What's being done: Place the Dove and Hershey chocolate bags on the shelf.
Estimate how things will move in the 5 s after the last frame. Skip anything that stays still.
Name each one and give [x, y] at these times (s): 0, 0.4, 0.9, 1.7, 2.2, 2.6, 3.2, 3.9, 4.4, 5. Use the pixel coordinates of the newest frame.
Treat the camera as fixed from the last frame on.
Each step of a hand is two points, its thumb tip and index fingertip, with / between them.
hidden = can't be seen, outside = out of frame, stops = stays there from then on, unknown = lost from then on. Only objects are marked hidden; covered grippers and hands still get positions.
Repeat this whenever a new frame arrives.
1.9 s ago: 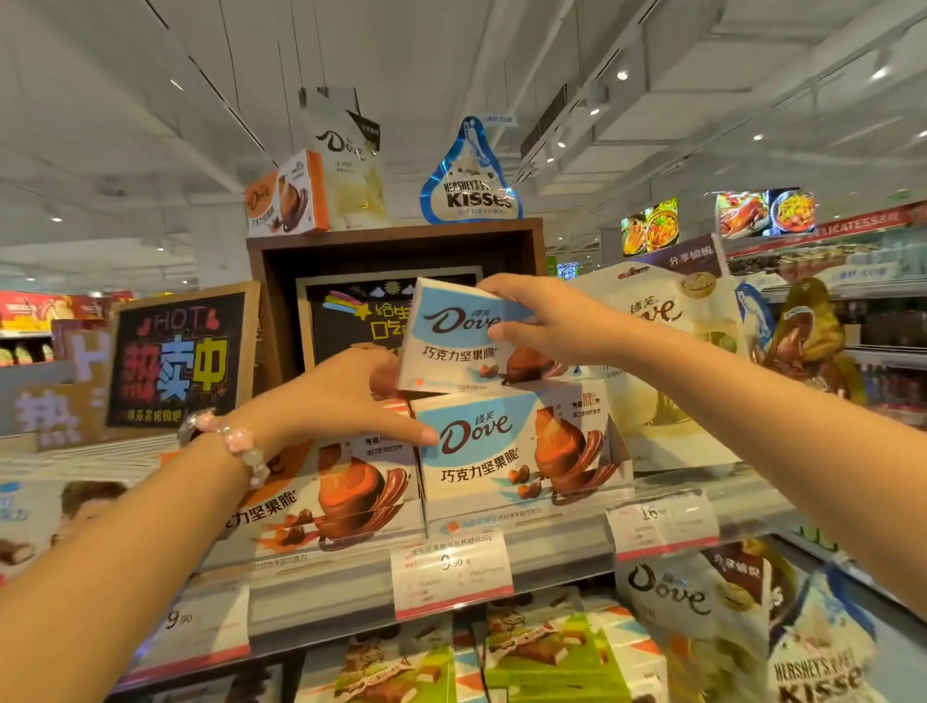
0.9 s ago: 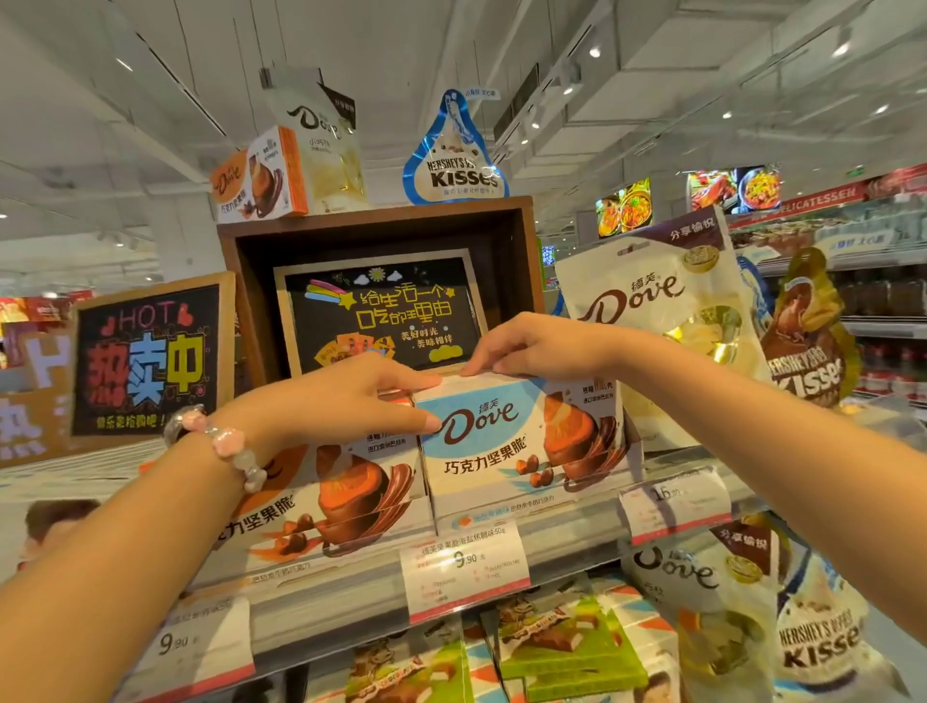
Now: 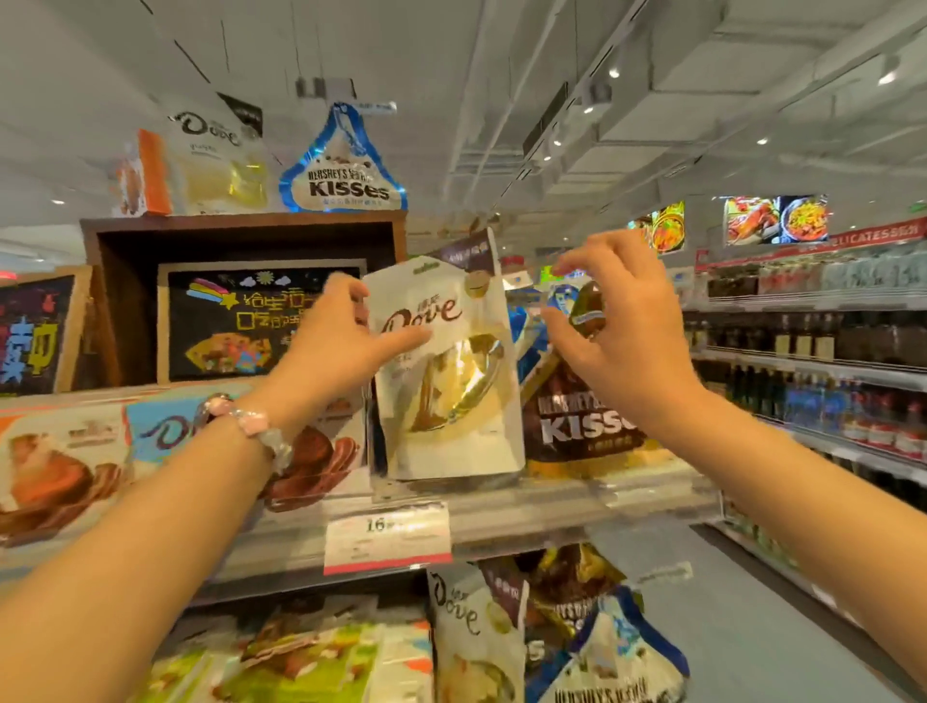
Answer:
white Dove chocolate bag: [446, 362] [454, 366] [454, 349] [524, 493] outside outside outside [463, 675] outside [449, 694]
brown Hershey's Kisses bag: [579, 403] [579, 403] [610, 386] [691, 504] outside outside [591, 648] stops
blue Hershey's Kisses bag: [608, 667] [608, 667] [608, 667] [608, 667] [608, 667] [608, 667] [607, 683] [659, 625] [683, 496] [515, 362]
left hand: [431, 326]/[377, 291] [461, 327]/[373, 296] [414, 289]/[402, 260] [481, 398]/[497, 382] [577, 700]/[572, 642] outside [435, 649]/[430, 677] [450, 574]/[425, 568] [461, 597]/[437, 582] [452, 585]/[448, 577]
right hand: [548, 309]/[558, 271] [601, 338]/[650, 273] [614, 329]/[626, 347] [634, 416]/[655, 435] [625, 614]/[643, 631] [626, 641]/[607, 693] [616, 650]/[629, 637] [656, 573]/[694, 592] [684, 439]/[699, 454] [543, 312]/[535, 310]

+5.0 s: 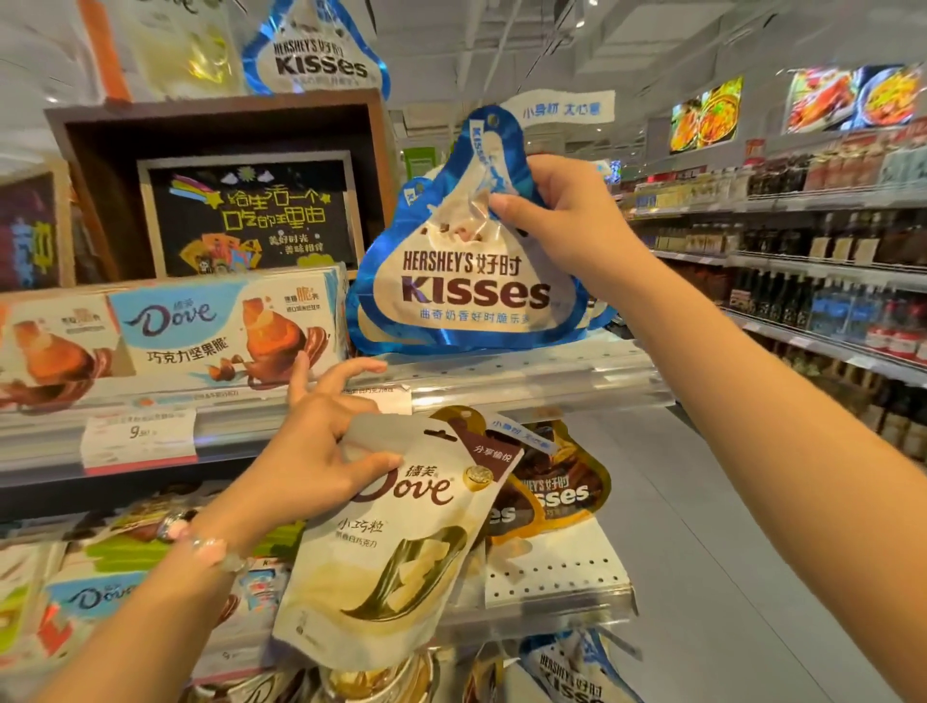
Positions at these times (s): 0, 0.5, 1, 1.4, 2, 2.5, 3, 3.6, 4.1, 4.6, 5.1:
white Dove chocolate bag: [394, 533] [391, 532] [414, 548] [441, 566] [465, 598] [409, 535] [404, 534] [407, 531] [392, 593] [432, 652] [460, 665]
brown Hershey's Kisses bag: [507, 500] [507, 500] [507, 500] [547, 518] [570, 505] [571, 501] [551, 518] stops
blue Hershey's Kisses bag: [471, 254] [443, 282] stops
white Dove chocolate bag: [488, 579] [488, 579] [488, 579] [488, 579] [488, 579] [488, 579] [488, 579] [488, 579] [454, 493] [460, 581] [470, 616]
left hand: [401, 454]/[397, 446] [397, 445]/[406, 432] [395, 459]/[404, 449] [415, 484]/[423, 477] [453, 517]/[456, 483] [408, 473]/[405, 457] [401, 471]/[392, 469] [401, 466]/[402, 434] [367, 523]/[363, 501] [408, 584]/[418, 541] [434, 596]/[435, 568]
right hand: [493, 197]/[488, 195] [454, 239]/[462, 250] [539, 329]/[527, 323] [519, 520]/[496, 497] [571, 506]/[563, 516] [621, 498]/[615, 506] [596, 517]/[585, 520] [516, 545]/[522, 505] [463, 530]/[456, 532] [513, 553]/[492, 554] [527, 605]/[508, 603]

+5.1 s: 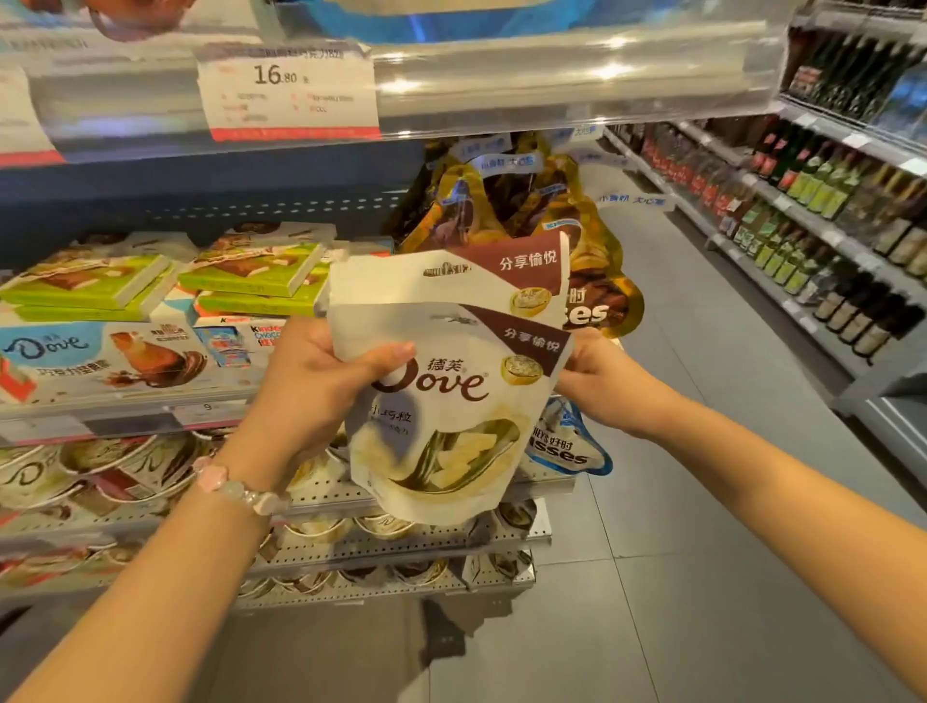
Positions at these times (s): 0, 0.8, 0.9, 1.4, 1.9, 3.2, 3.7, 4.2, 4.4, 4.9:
white Dove chocolate bag: [446, 413] [372, 388] [369, 378] [363, 372] [356, 369] [362, 227] [366, 217] [370, 216] stops
white Dove chocolate bag: [461, 297] [401, 256] [395, 246] [388, 236] [383, 196] outside outside outside outside outside
blue Hershey's Kisses bag: [568, 442] [546, 438] [547, 437] [552, 448] [518, 448] outside outside outside outside outside
left hand: [418, 349]/[419, 321] [356, 316]/[365, 283] [356, 313]/[364, 278] [356, 309]/[367, 285] [350, 293]/[369, 252] [337, 99]/[332, 28] [340, 90]/[343, 15] [337, 85]/outside [343, 89]/outside [332, 89]/[334, 17]
right hand: [521, 369]/[500, 368] [554, 432]/[567, 417] [560, 421]/[569, 415] [569, 422]/[573, 436] [534, 409]/[540, 419] outside outside outside outside outside

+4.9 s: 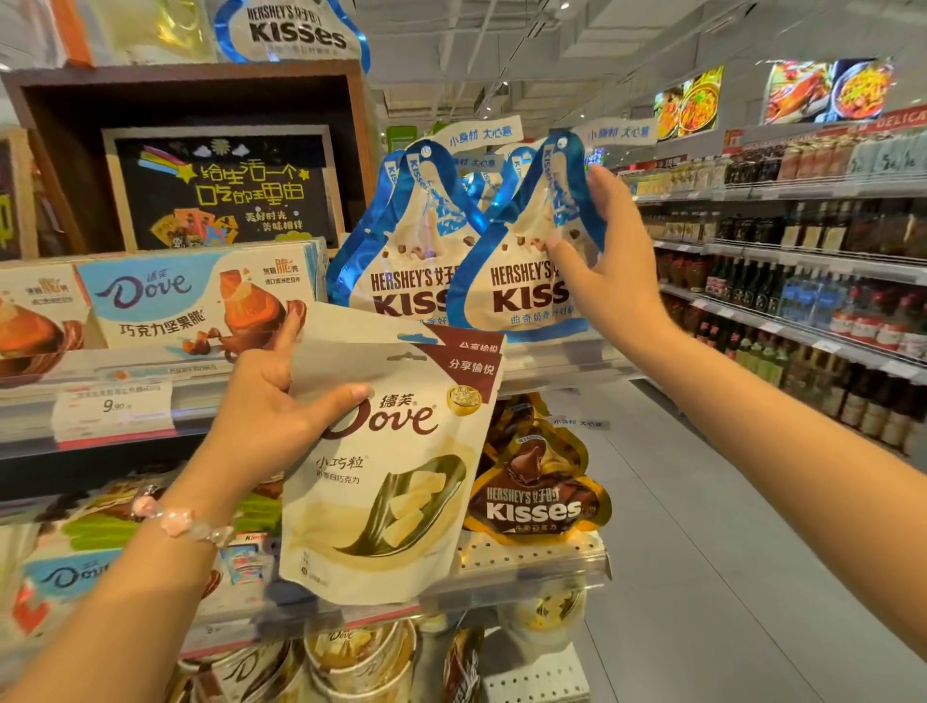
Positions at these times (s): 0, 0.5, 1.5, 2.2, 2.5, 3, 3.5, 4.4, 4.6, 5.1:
white Dove chocolate bag: [388, 467] [421, 537] [438, 624] [434, 631] [434, 625] [429, 617] [414, 623] outside outside [412, 698]
white Dove chocolate bag: [391, 328] [427, 378] [563, 628] [557, 654] [540, 652] [537, 649] [547, 634] stops
blue Hershey's Kisses bag: [529, 261] [533, 301] stops
brown Hershey's Kisses bag: [463, 664] [463, 664] [463, 664] [463, 664] [463, 664] [463, 664] [444, 635] [443, 681] [453, 675] [495, 694]
left hand: [365, 388]/[371, 355] [389, 449]/[392, 413] [418, 571]/[426, 563] [426, 584]/[413, 594] [423, 582]/[414, 594] [407, 572]/[409, 584] [377, 587]/[385, 593] outside outside [398, 663]/[405, 668]
right hand: [550, 234]/[585, 174] [485, 447]/[471, 422] [553, 612]/[541, 574] [565, 643]/[558, 641] [543, 637]/[540, 629] [550, 651]/[560, 637] [475, 655]/[475, 619] [484, 666]/[489, 666] [498, 659]/[492, 645] [541, 677]/[543, 669]

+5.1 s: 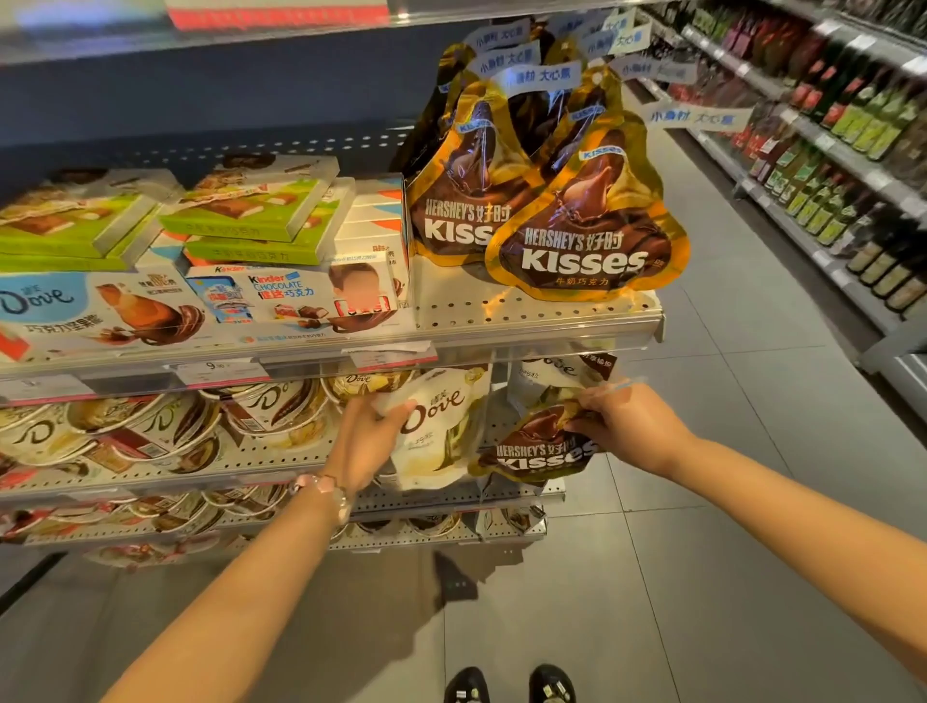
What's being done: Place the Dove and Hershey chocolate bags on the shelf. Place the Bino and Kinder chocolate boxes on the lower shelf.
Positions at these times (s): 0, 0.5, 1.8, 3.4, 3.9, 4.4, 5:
white Dove chocolate bag: [432, 428] [456, 404] stops
brown Hershey's Kisses bag: [539, 442] [534, 432] [497, 248] [432, 212] stops
stack of green and white Bino chocolate boxes: [84, 225] [84, 225] [84, 225] [84, 225] [57, 225] [79, 211] [43, 204]
stack of green and white Bino chocolate boxes: [264, 210] [264, 210] [264, 210] [264, 210] [268, 212] [251, 193] [223, 177]
left hand: [416, 400]/[424, 404] [440, 389]/[448, 390] [383, 342]/[372, 250] [73, 190]/[23, 172] [104, 216]/[96, 208] [109, 211]/[103, 221] [19, 157]/[37, 177]
right hand: [564, 420]/[565, 413] [562, 413]/[559, 398] [519, 210]/[538, 218] [210, 181]/[335, 170] [208, 212]/[323, 194] [203, 199]/[289, 198] [207, 122]/[252, 144]

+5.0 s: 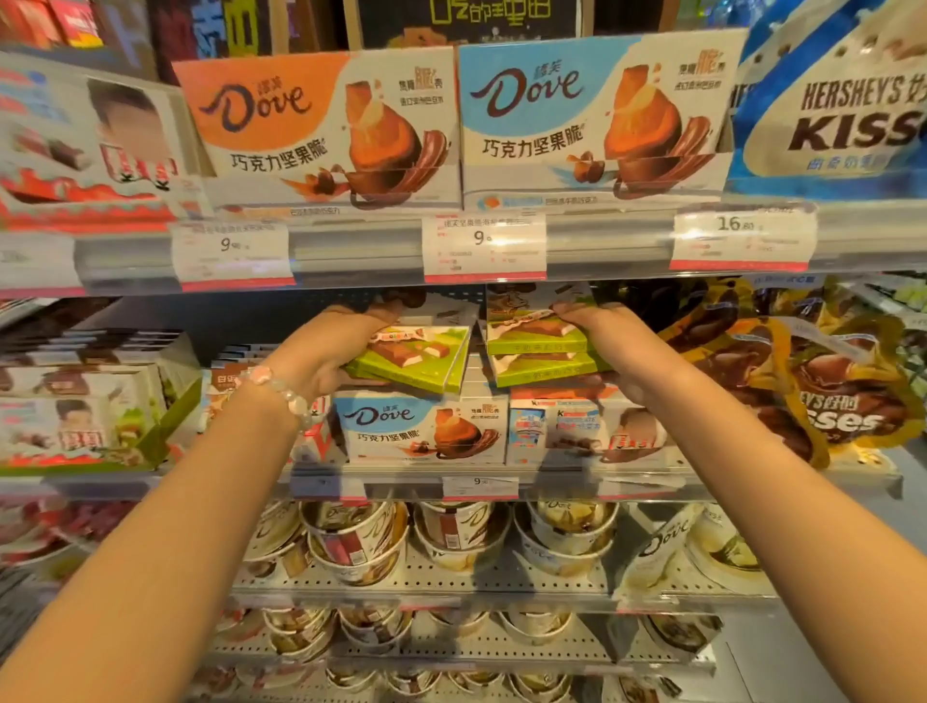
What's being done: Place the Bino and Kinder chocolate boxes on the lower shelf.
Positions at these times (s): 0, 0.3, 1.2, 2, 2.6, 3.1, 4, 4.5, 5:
stack of green and white Bino chocolate boxes: [413, 348] [301, 367] outside [23, 459] [22, 465] [11, 463] stops
stack of green and white Bino chocolate boxes: [540, 336] [446, 343] [219, 350] [149, 332] [77, 356] [67, 365] [71, 377] [120, 374] [137, 381]
left hand: [403, 315]/[399, 327] [283, 329]/[294, 356] outside [22, 471]/[67, 438] [27, 483]/[32, 459] [15, 483]/[24, 461] [11, 480]/[37, 456] [11, 480]/[31, 456] [14, 481]/[29, 456]
right hand: [551, 302]/[557, 313] [469, 311]/[461, 329] [227, 314]/[235, 307] [159, 293]/[174, 279] [93, 367]/[85, 338] [86, 341]/[69, 333] [99, 373]/[78, 378] [96, 346]/[103, 358] [103, 364]/[120, 366]

